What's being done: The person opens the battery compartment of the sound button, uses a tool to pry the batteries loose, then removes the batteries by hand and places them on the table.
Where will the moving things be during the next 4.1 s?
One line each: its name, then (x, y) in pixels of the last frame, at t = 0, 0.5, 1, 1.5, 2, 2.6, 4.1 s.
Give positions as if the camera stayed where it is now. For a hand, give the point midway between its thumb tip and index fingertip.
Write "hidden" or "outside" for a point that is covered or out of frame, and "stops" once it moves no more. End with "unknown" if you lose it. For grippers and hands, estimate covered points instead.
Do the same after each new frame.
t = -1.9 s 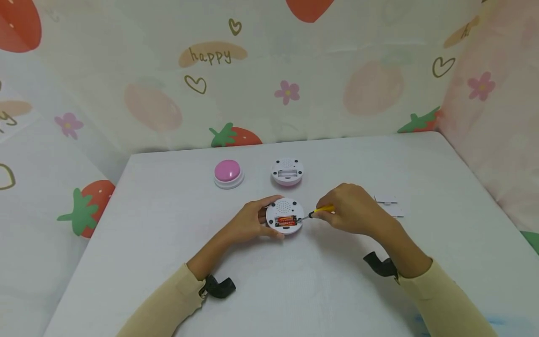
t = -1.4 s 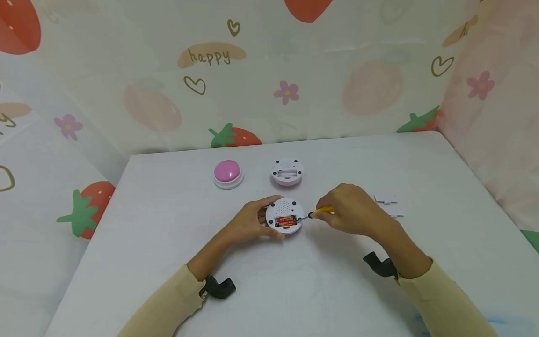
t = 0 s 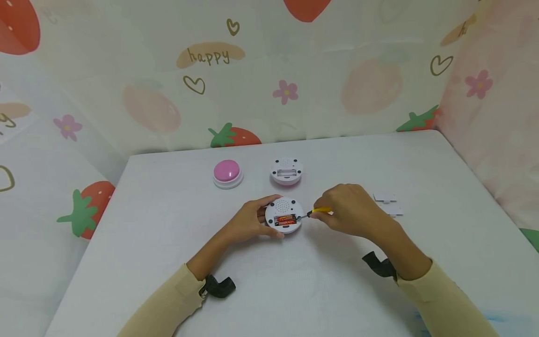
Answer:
yellow-handled screwdriver: (318, 211) (320, 210) (321, 210) (321, 209) (326, 205) (303, 236) (299, 263)
right hand: (308, 212) (308, 211) (309, 211) (311, 212) (319, 209) (298, 237) (290, 227)

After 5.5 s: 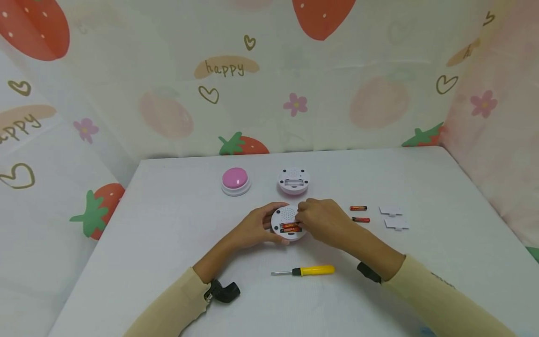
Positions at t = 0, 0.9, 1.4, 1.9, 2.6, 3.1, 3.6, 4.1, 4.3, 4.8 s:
red and black battery: (290, 226) (324, 223) (358, 227) (363, 228) stops
right hand: (296, 222) (325, 222) (356, 226) (362, 227) (360, 225) (330, 218) (297, 223) (288, 226) stops

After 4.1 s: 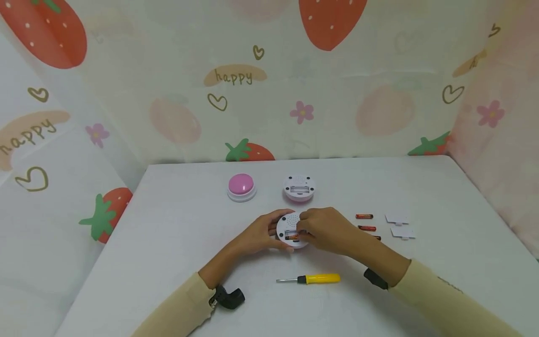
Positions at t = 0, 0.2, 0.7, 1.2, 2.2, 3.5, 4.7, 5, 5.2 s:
pink and white sound button: (292, 230) (292, 230) (292, 231) (292, 231) (295, 230) (295, 231) (298, 228) (311, 218) (322, 205)
red and black battery: (295, 237) (294, 238) (295, 237) (295, 235) (330, 241) (367, 249) hidden hidden (374, 248)
left hand: (289, 225) (289, 225) (289, 225) (289, 225) (289, 225) (289, 225) (292, 224) (302, 214) (312, 203)
right hand: (293, 232) (294, 233) (295, 232) (294, 232) (329, 239) (363, 245) (339, 233) (322, 221) (326, 207)

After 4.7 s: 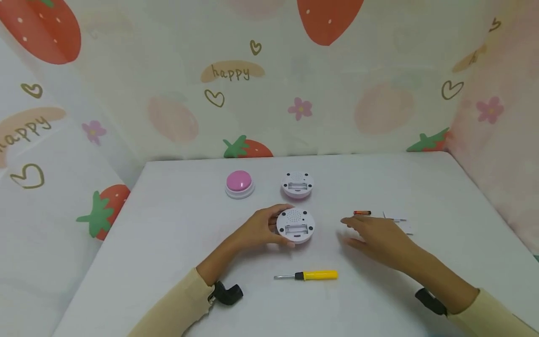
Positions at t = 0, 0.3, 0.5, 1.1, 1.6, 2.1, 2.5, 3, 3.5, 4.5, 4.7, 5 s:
pink and white sound button: (296, 226) (308, 215) (319, 203) (344, 181) (347, 181) (347, 182) (344, 184) stops
left hand: (290, 222) (300, 211) (310, 200) (330, 179) (334, 181) (334, 180) (325, 166) (280, 156) (243, 165) (237, 182) (238, 182) (244, 182)
right hand: (337, 230) (320, 218) (324, 204) (341, 183) (344, 182) (342, 184) (343, 181) (316, 170) (274, 170) (240, 191) (241, 191) (247, 194)

